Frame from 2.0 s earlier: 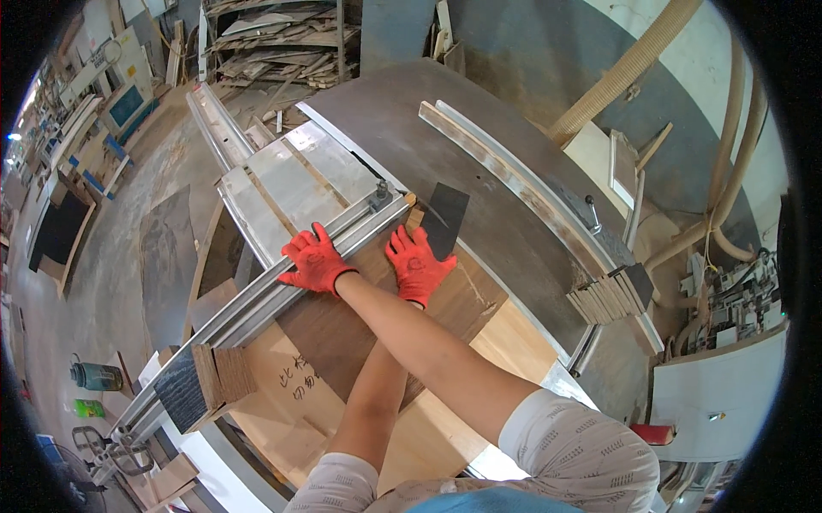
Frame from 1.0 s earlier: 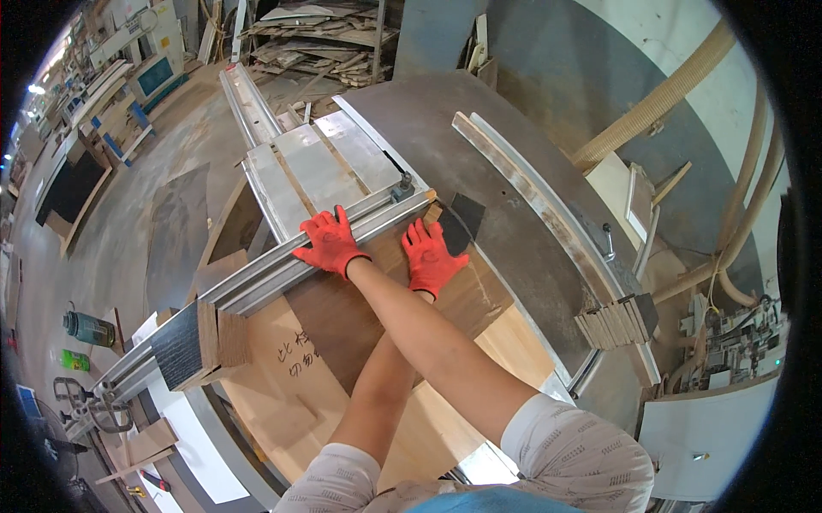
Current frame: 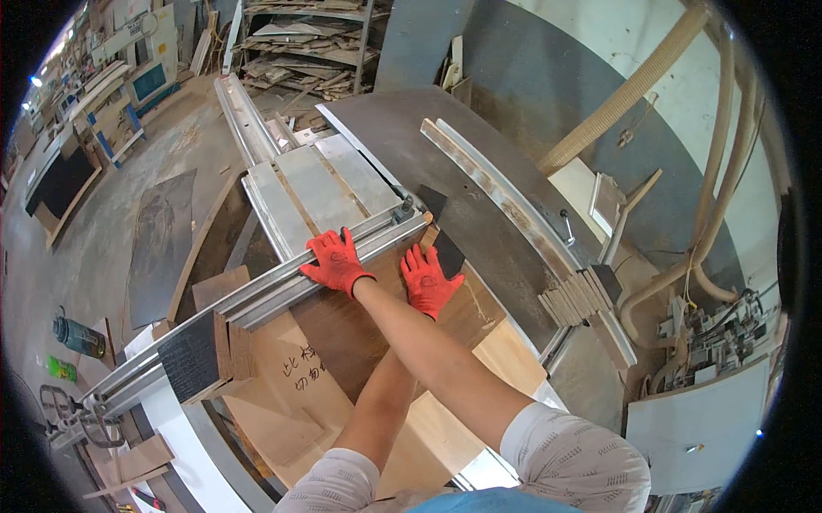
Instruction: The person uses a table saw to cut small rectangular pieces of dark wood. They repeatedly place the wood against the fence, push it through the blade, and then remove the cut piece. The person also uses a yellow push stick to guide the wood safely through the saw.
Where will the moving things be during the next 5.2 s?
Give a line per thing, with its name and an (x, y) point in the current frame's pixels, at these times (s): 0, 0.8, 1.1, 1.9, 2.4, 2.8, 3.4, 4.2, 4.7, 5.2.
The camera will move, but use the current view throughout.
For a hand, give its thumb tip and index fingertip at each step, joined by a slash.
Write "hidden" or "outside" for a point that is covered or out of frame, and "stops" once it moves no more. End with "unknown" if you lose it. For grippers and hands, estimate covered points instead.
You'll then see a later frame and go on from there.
small dark wood board: (448, 254) (509, 339) (453, 467) (276, 431) (283, 427) (283, 427) (282, 417) (277, 424) (268, 417) (277, 432)
sliding saw table with fence and plywood jig: (372, 336) (413, 380) (402, 399) (401, 417) (400, 431) stops
left hand: (461, 275)/(431, 246) (494, 358)/(479, 341) (442, 468)/(420, 462) (286, 433)/(246, 410) (297, 424)/(239, 405) (302, 421)/(242, 407) (307, 413)/(247, 394) (296, 418)/(243, 406) (278, 417)/(226, 403) (329, 474)/(297, 470)
right hand: (303, 269)/(310, 246) (448, 430)/(458, 415) (448, 424)/(455, 411) (458, 416)/(464, 409) (464, 413)/(469, 405) (469, 412)/(473, 406) (473, 395)/(475, 383) (463, 414)/(466, 403) (453, 431)/(457, 422) (451, 437)/(457, 426)

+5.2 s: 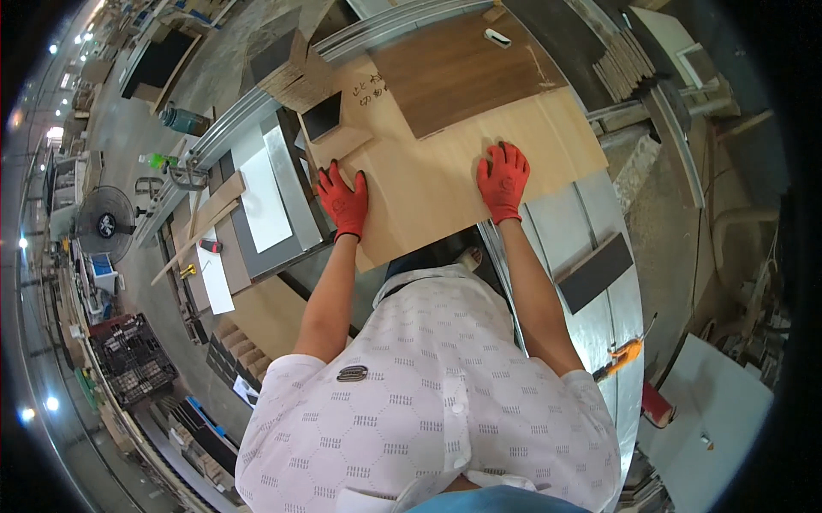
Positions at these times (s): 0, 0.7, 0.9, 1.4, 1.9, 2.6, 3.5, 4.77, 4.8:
right hand: (485, 162)/(492, 151) (488, 162)/(493, 155) (488, 161)/(493, 154) (489, 163)/(494, 156) (488, 165)/(492, 159) (488, 172)/(491, 166) (488, 171)/(492, 165) (573, 262)/(603, 263) (574, 263)/(603, 264)

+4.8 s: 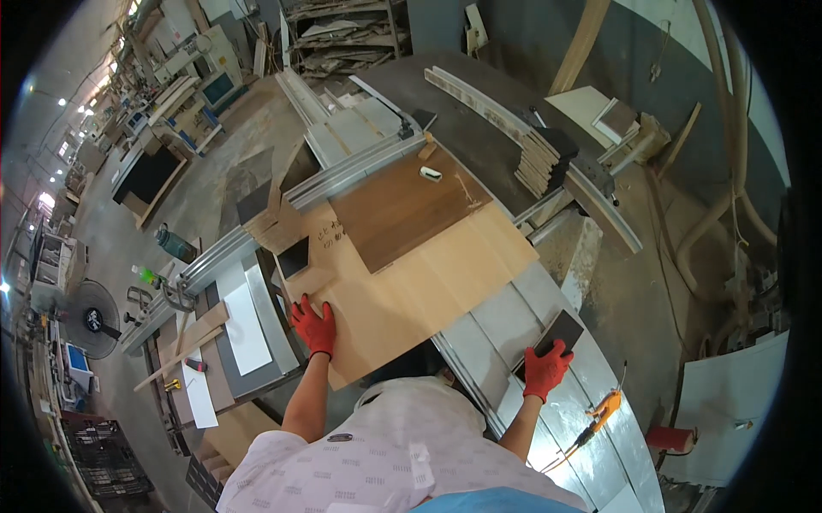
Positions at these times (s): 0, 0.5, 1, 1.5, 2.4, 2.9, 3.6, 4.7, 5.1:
small dark wood board: (555, 340) (539, 321) (447, 227) (447, 154) (455, 150) (446, 146) (438, 135) (425, 123) (425, 124)
sliding saw table with fence and plywood jig: (394, 263) (394, 263) (394, 263) (394, 263) (394, 263) (379, 241) (378, 224) (367, 207) (369, 205)
left hand: (324, 305)/(302, 294) (399, 307)/(386, 284) (441, 233)/(439, 216) (453, 185)/(419, 165) (459, 176)/(433, 153) (454, 176)/(432, 157) (448, 164)/(427, 149) (436, 150)/(415, 136) (436, 147)/(415, 133)
right hand: (529, 349)/(557, 340) (535, 325)/(544, 306) (473, 230)/(470, 229) (469, 160)/(471, 163) (464, 164)/(473, 167) (361, 169)/(364, 159) (346, 177)/(350, 154) (340, 163)/(344, 143) (341, 161)/(344, 142)

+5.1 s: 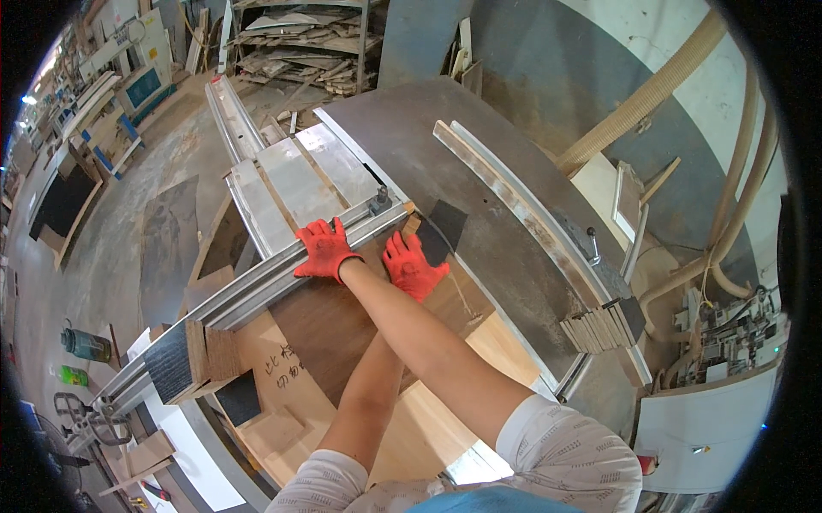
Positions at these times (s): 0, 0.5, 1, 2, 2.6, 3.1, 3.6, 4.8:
small dark wood board: (439, 235) (430, 235) (427, 243) (427, 246) (425, 256) (425, 256) (425, 256) (501, 401)
dark angled wood offcut: hidden (445, 217) (450, 228) (563, 348) (570, 355) stops
sliding saw table with fence and plywood jig: (347, 346) (360, 354) (356, 357) (382, 381) (359, 374) (355, 373) (357, 379) (388, 443)
left hand: (444, 262)/(415, 238) (448, 264)/(418, 237) (439, 264)/(410, 231) (428, 261)/(403, 238) (302, 253)/(280, 246) (274, 262)/(253, 261) (280, 268)/(258, 263) (494, 432)/(480, 412)
right hand: (297, 275)/(299, 236) (438, 178)/(423, 161) (471, 233)/(445, 209) (551, 369)/(569, 351) (477, 362)/(490, 344) (392, 298)/(421, 270) (400, 307)/(429, 278) (485, 484)/(498, 467)

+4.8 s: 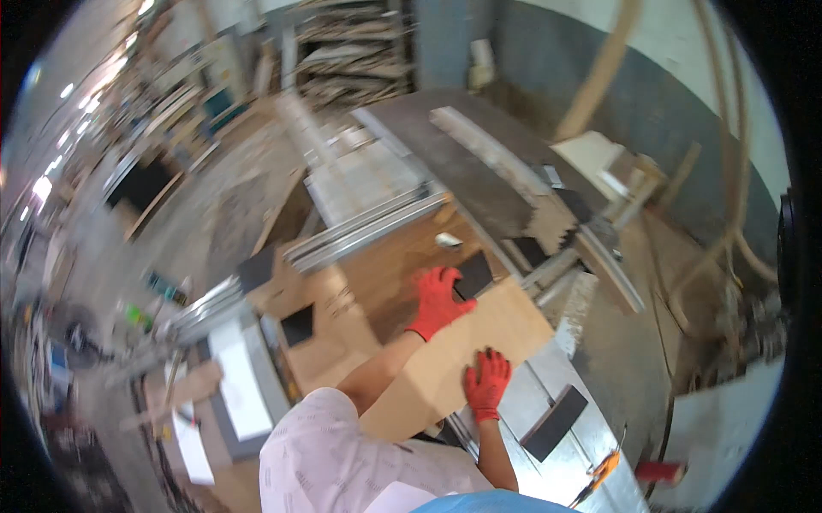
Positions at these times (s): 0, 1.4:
small dark wood board: (473, 274) (302, 314)
left hand: (469, 300)/(454, 275) (317, 327)/(293, 314)

